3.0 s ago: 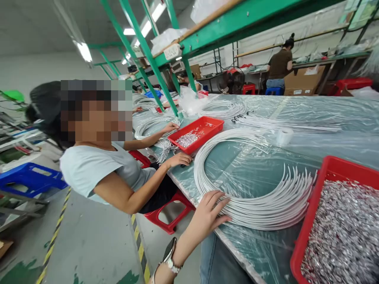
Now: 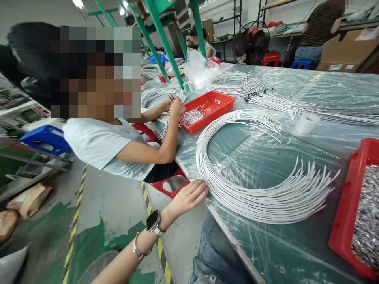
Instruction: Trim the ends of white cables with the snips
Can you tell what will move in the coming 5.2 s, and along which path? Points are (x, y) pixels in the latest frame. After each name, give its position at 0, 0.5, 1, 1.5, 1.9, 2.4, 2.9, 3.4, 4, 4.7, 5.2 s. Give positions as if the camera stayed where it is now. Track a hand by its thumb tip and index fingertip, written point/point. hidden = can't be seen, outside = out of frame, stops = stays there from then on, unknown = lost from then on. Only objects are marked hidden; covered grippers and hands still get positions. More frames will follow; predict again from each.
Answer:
dark metal snips: hidden hidden (255, 258) (228, 219) (255, 212) (268, 212) (283, 244) (365, 214) outside outside outside
coiled bundle of white cables: (255, 205) (255, 205) (255, 205) (238, 203) (237, 198) (235, 197) (239, 198) (237, 190) stops
single white cable: hidden hidden hidden hidden hidden hidden hidden hidden (304, 258) outside (355, 276)
left hand: (201, 192)/(209, 189) (202, 183)/(212, 185) (206, 144)/(210, 138) (203, 151)/(209, 146) (191, 157)/(205, 154) (195, 178)/(210, 169) (232, 208)/(241, 191) (230, 203)/(241, 190) (226, 198)/(235, 184) outside outside

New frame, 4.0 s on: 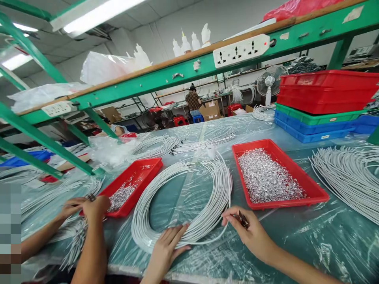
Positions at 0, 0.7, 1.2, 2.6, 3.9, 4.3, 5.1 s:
dark metal snips: (242, 220) (271, 248) (256, 185) (243, 187) (241, 188) (241, 188) (241, 191)
single white cable: (226, 227) (233, 220) (236, 212) (229, 203) (235, 201) (232, 203) (233, 205)
left hand: (189, 248)/(190, 226) (230, 173)/(240, 179) (237, 191)/(247, 203) (233, 188)/(240, 200) (233, 186)/(235, 202) (234, 186)/(237, 202) (236, 190)/(238, 205)
right hand: (228, 216)/(224, 223) (256, 240)/(245, 234) (249, 185)/(245, 186) (241, 189)/(237, 188) (242, 187)/(237, 187) (241, 188)/(238, 188) (239, 190)/(237, 196)

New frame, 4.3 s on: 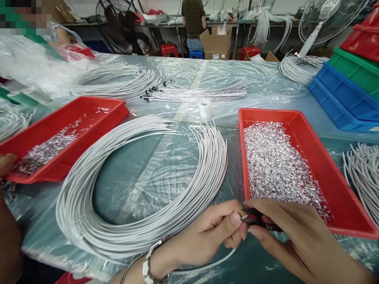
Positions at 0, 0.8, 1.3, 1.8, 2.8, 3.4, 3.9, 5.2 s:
dark metal snips: (258, 220) (256, 224) (267, 233) (283, 224) (288, 219) (288, 216) (281, 208) (281, 216)
single white cable: (231, 252) (229, 251) (227, 259) (239, 262) (237, 263) (236, 262) (238, 256) (238, 254)
left hand: (243, 212)/(238, 239) (244, 220)/(239, 242) (242, 226)/(242, 255) (243, 218)/(243, 250) (245, 228)/(240, 241) (248, 225)/(242, 243) (246, 218)/(240, 237) (244, 212)/(243, 240)
right hand: (262, 224)/(248, 210) (254, 227)/(241, 222) (266, 227)/(250, 217) (251, 233)/(249, 223) (251, 229)/(257, 233) (253, 234)/(263, 238) (249, 226)/(257, 226) (251, 222)/(254, 227)

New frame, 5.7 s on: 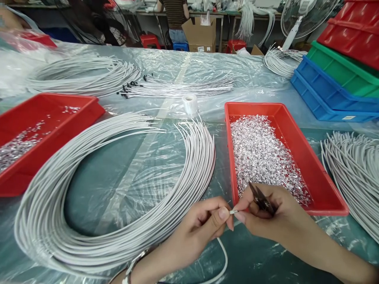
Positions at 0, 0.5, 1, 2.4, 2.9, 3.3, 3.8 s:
dark metal snips: (262, 200) (259, 200) (258, 201) (258, 206) (261, 228) (260, 226) (259, 223)
single white cable: (223, 245) (224, 242) (227, 252) (213, 253) (210, 264) (207, 262) (206, 259)
left hand: (231, 207)/(229, 233) (230, 212)/(232, 225) (231, 209)/(232, 234) (229, 214)/(223, 244) (239, 236)/(227, 269) (240, 231)/(224, 261) (239, 228)/(229, 259)
right hand: (236, 215)/(243, 222) (238, 214)/(244, 219) (235, 214)/(242, 219) (234, 215)/(234, 225) (248, 242)/(242, 245) (240, 237)/(236, 242) (237, 227)/(233, 231)

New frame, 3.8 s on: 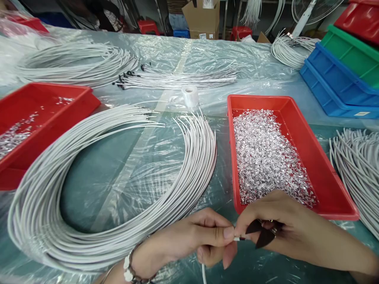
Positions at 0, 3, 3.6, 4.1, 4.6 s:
dark metal snips: (264, 231) (252, 270) (193, 237) (316, 244) (340, 269)
single white cable: (204, 270) (160, 280) (206, 283) outside (271, 248)
left hand: (241, 236)/(229, 268) (121, 275)/(117, 266) outside outside (279, 253)/(268, 271)
right hand: (239, 234)/(234, 238) (216, 255)/(213, 264) (164, 249)/(182, 235) (295, 236)/(278, 237) (282, 249)/(275, 256)

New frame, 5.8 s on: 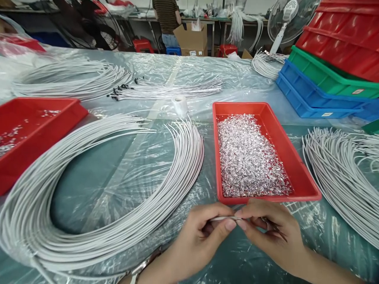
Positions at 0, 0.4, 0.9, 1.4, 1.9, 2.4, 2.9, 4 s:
dark metal snips: (269, 224) (253, 214) (239, 217) (241, 219) (241, 218) (239, 218) (242, 218) (258, 210)
left hand: (235, 218)/(240, 231) (228, 218)/(235, 225) (228, 220)/(234, 225) (227, 221)/(235, 224) (226, 221)/(232, 222) (225, 225)/(232, 227) (223, 222)/(229, 226) (229, 222)/(234, 220)
right hand: (238, 217)/(239, 223) (244, 230)/(233, 209) (235, 230)/(225, 206) (233, 233)/(226, 206) (229, 231)/(224, 205) (231, 232)/(224, 205) (225, 229)/(222, 205) (233, 217)/(235, 219)

